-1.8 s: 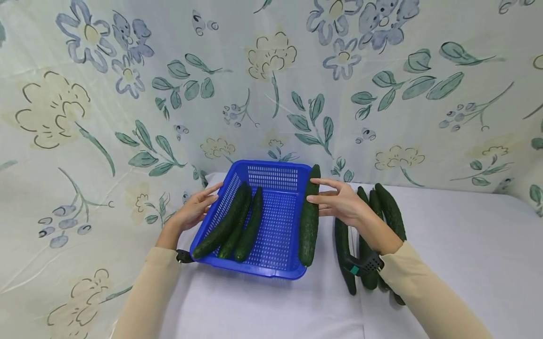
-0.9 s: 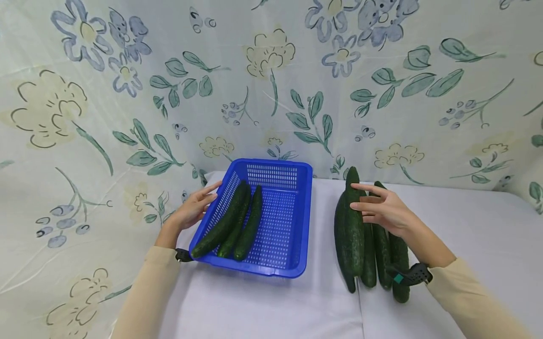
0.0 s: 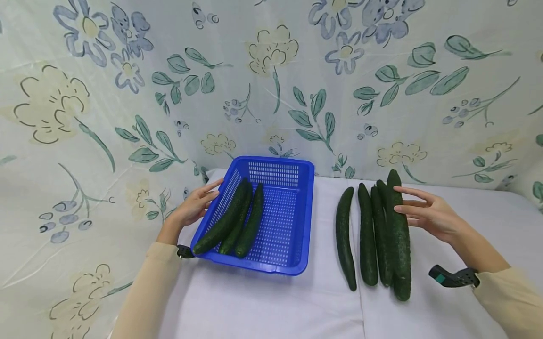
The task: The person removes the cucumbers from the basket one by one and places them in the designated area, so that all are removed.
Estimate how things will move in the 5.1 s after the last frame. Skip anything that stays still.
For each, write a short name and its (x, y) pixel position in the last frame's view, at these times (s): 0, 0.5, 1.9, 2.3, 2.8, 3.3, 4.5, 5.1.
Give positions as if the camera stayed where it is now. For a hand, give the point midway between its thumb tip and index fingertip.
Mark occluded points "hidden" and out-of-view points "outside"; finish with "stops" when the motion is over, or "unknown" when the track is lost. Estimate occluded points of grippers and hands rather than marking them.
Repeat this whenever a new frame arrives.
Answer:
dark green cucumber: (398, 225) (418, 228) (431, 240) (428, 241) (423, 241) stops
right hand: (402, 199) (420, 203) (428, 217) (423, 219) (419, 221) (419, 220) (432, 216) (419, 196)

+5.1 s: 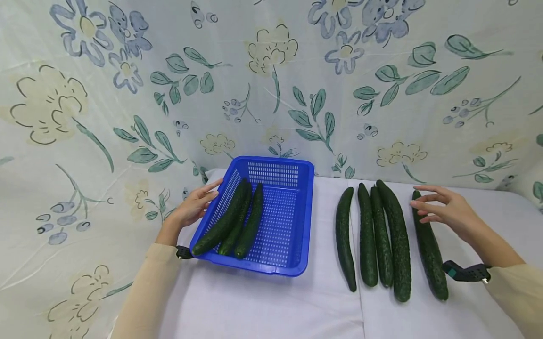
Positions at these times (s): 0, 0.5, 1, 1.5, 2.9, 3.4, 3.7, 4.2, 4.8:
right hand: (420, 197) (391, 184) (357, 171) (325, 167) (258, 193) (256, 202) (255, 203) (255, 207) (254, 211)

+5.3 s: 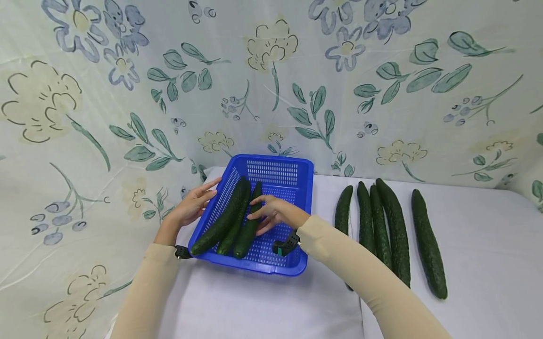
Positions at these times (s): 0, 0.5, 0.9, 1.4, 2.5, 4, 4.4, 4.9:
dark green cucumber: (251, 221) (251, 221) (251, 221) (258, 217) (280, 213) (339, 220) (353, 223) (365, 226)
right hand: (252, 211) (254, 210) (253, 207) (261, 203) (283, 194) (342, 197) (355, 203) (367, 206)

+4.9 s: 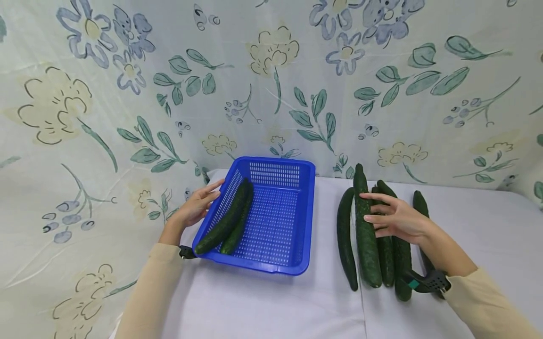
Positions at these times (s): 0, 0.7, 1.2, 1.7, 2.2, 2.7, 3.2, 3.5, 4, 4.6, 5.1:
dark green cucumber: (366, 226) (390, 227) (406, 228) (426, 235) (443, 240) (455, 243) (461, 245) (463, 245) (456, 245) (459, 246) (451, 241)
right hand: (368, 206) (392, 207) (410, 209) (428, 215) (442, 216) (455, 219) (460, 221) (458, 223) (452, 224) (457, 224) (463, 221)

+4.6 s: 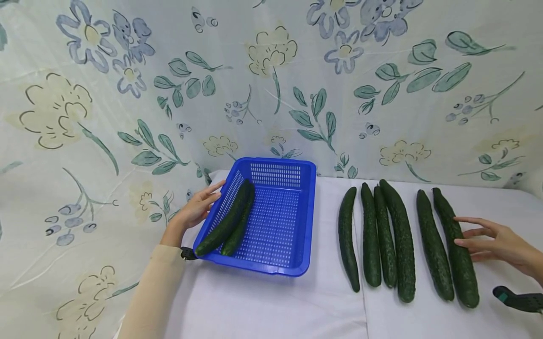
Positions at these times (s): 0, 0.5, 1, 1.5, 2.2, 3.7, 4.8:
right hand: (462, 223) (468, 221) (447, 206) (410, 191) (346, 176) (256, 187) (240, 194)

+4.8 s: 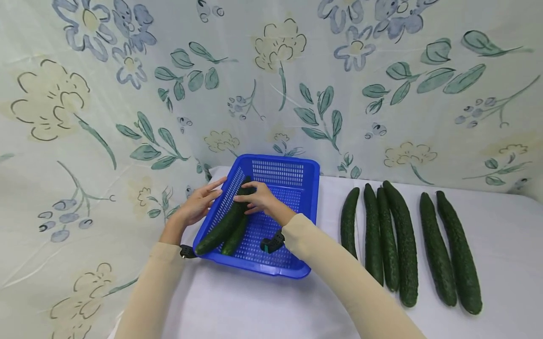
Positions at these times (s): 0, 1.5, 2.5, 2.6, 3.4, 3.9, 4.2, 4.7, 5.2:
dark green cucumber: (230, 219) (232, 218) (239, 212) (240, 211) (255, 209) (278, 208) (288, 207) (312, 206) (331, 204)
right hand: (242, 193) (244, 192) (250, 183) (252, 182) (268, 177) (289, 174) (301, 173) (324, 172) (344, 172)

